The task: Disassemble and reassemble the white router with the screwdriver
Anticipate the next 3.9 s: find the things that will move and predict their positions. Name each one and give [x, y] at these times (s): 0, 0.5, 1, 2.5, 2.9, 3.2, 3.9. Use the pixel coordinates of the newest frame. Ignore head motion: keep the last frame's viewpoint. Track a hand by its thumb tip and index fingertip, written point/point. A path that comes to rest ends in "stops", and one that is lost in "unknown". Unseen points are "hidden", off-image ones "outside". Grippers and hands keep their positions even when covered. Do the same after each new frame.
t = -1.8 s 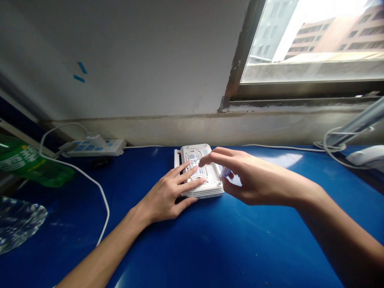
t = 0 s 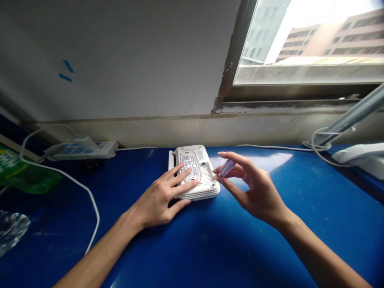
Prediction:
white perforated router cover: [195, 171] [195, 172] [194, 170] [194, 170] [194, 170] [194, 170] [201, 178]
clear-handled screwdriver: [226, 169] [245, 158] [272, 147] [270, 150] [270, 150] [270, 150] [259, 154]
screwdriver shaft with red collar: [216, 178] [222, 175] [250, 160] [254, 163] [254, 163] [254, 163] [243, 169]
small black screw: hidden [214, 181] [225, 171] [236, 175] [235, 176] [234, 174] hidden
left hand: [186, 200]/[199, 181] [197, 192]/[200, 173] [225, 172]/[226, 174] [228, 174]/[237, 177] [232, 180]/[239, 178] [232, 176]/[237, 178] [204, 202]/[220, 170]
right hand: [220, 180]/[220, 154] [232, 169]/[246, 141] [259, 151]/[274, 134] [260, 153]/[269, 139] [260, 153]/[269, 139] [261, 153]/[269, 139] [251, 156]/[259, 141]

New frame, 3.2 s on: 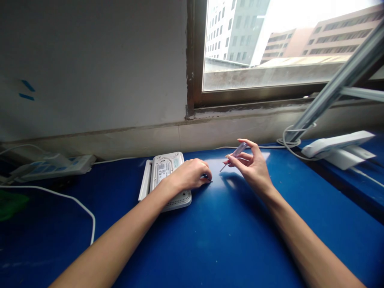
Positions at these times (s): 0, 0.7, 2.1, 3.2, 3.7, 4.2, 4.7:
white router body: [164, 183] [170, 189] [165, 203] [161, 206] stops
white perforated router cover: [167, 178] [173, 186] [165, 200] [160, 203] stops
clear-handled screwdriver: [237, 152] [226, 157] [207, 173] [203, 176] [201, 177] [200, 177] [195, 180]
screwdriver shaft with red collar: [224, 166] [212, 174] [185, 185] [167, 176] [134, 180] [152, 182] [170, 184]
left hand: [207, 181]/[212, 182] [176, 210]/[191, 176] [173, 215]/[176, 177] [153, 173]/[153, 175] [133, 163]/[137, 162] [155, 182]/[165, 170] [162, 190]/[172, 185]
right hand: [227, 156]/[237, 141] [217, 161]/[227, 144] [191, 176]/[211, 168] [189, 178]/[201, 174] [187, 180]/[198, 174] [190, 178]/[197, 172] [183, 186]/[189, 178]

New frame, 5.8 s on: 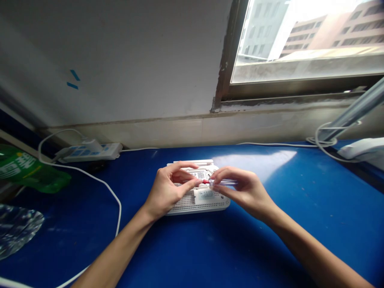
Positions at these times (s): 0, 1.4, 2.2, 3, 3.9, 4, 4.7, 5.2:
white router body: [196, 192] [197, 187] [195, 192] [195, 189] [193, 184] [192, 187] [191, 196] [191, 185]
white perforated router cover: [196, 190] [198, 185] [196, 190] [196, 187] [193, 180] [193, 184] [192, 192] [192, 182]
clear-handled screwdriver: [223, 182] [246, 168] [254, 177] [260, 191] [246, 180] [249, 180] [249, 181] [242, 174]
screwdriver shaft with red collar: [205, 182] [227, 167] [233, 178] [237, 196] [228, 181] [231, 180] [228, 183] [222, 171]
left hand: [204, 183]/[199, 170] [208, 206]/[203, 168] [191, 216]/[207, 172] [198, 216]/[207, 168] [195, 206]/[200, 158] [194, 211]/[203, 163] [189, 218]/[209, 172] [191, 210]/[200, 159]
right hand: [214, 186]/[214, 186] [236, 173]/[231, 169] [246, 183]/[239, 181] [252, 199]/[244, 199] [239, 182]/[232, 181] [242, 182]/[235, 181] [236, 185]/[231, 186] [232, 176]/[225, 174]

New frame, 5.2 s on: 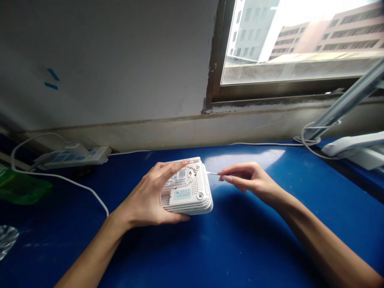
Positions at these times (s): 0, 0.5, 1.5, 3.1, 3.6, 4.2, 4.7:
white router body: [182, 190] [183, 186] [183, 188] [184, 185] [183, 185] [182, 181] [182, 179]
white perforated router cover: [182, 186] [183, 183] [185, 184] [185, 181] [185, 181] [184, 178] [183, 177]
clear-handled screwdriver: [233, 175] [234, 171] [228, 199] [227, 198] [219, 203] [211, 208] [206, 208]
screwdriver shaft with red collar: [214, 174] [216, 169] [205, 204] [208, 200] [202, 201] [196, 202] [192, 200]
left hand: [183, 215]/[190, 162] [189, 207]/[193, 161] [183, 221]/[185, 169] [190, 218]/[187, 167] [192, 220]/[188, 166] [195, 213]/[189, 166] [186, 205]/[188, 165]
right hand: [223, 178]/[217, 176] [224, 174]/[218, 172] [217, 207]/[211, 206] [219, 203]/[215, 210] unknown

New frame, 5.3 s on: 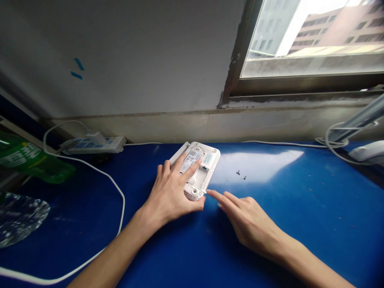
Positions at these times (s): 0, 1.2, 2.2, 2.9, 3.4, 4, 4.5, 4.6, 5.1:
white router body: [196, 172] [197, 170] [197, 178] [198, 182] [196, 191] stops
white perforated router cover: [197, 170] [199, 167] [197, 175] [198, 177] [199, 174] [177, 157] [172, 166] [173, 164] [167, 164]
clear-handled screwdriver: [220, 202] [222, 198] [237, 172] [238, 194] [239, 198] stops
screwdriver shaft with red collar: [206, 193] [210, 190] [230, 160] [230, 174] [231, 177] [233, 181] stops
blue fiber connector with white wire: hidden hidden hidden hidden hidden [190, 144] [183, 151] [184, 148] [180, 150]
left hand: [199, 197]/[202, 161] [203, 198]/[196, 156] [185, 201]/[190, 156] [183, 201]/[192, 156] [184, 195]/[190, 154] [162, 147]/[163, 153] [160, 148]/[165, 149] [161, 148]/[164, 148] [156, 147]/[158, 146]
right hand: [232, 208]/[209, 192] [222, 202]/[209, 191] [232, 178]/[226, 169] [233, 184]/[223, 167] [227, 188]/[219, 159] [208, 166]/[213, 140] [198, 163]/[203, 159] [199, 167]/[200, 161] [201, 163]/[202, 156]

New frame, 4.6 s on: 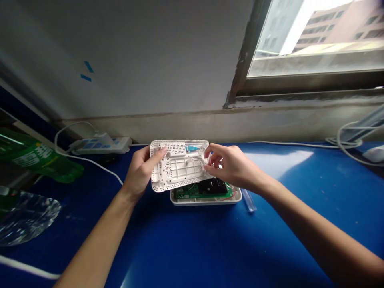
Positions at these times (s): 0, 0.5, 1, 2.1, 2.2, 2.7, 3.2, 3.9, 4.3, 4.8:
white perforated router cover: [181, 165] [175, 165] [175, 177] [184, 178] [184, 178] [180, 174] [177, 154] [270, 155] [281, 166] [276, 167]
blue fiber connector with white wire: [193, 148] [188, 150] [191, 164] [194, 163] [195, 164] [199, 162] [221, 179] [221, 199] hidden hidden
left hand: [169, 148]/[172, 148] [164, 147]/[165, 146] [166, 155]/[170, 156] [175, 156]/[175, 156] [176, 156]/[174, 156] [171, 153]/[170, 152] [169, 150]/[168, 143] [268, 156]/[262, 137] [252, 170]/[255, 164] [243, 172]/[249, 179]
right hand: [206, 167]/[208, 161] [208, 164]/[209, 156] [212, 177]/[209, 164] [199, 167]/[200, 165] [199, 167]/[200, 165] [202, 164]/[202, 166] [225, 179]/[232, 181] [307, 137]/[289, 138] [306, 145]/[299, 149] [293, 152]/[291, 150]

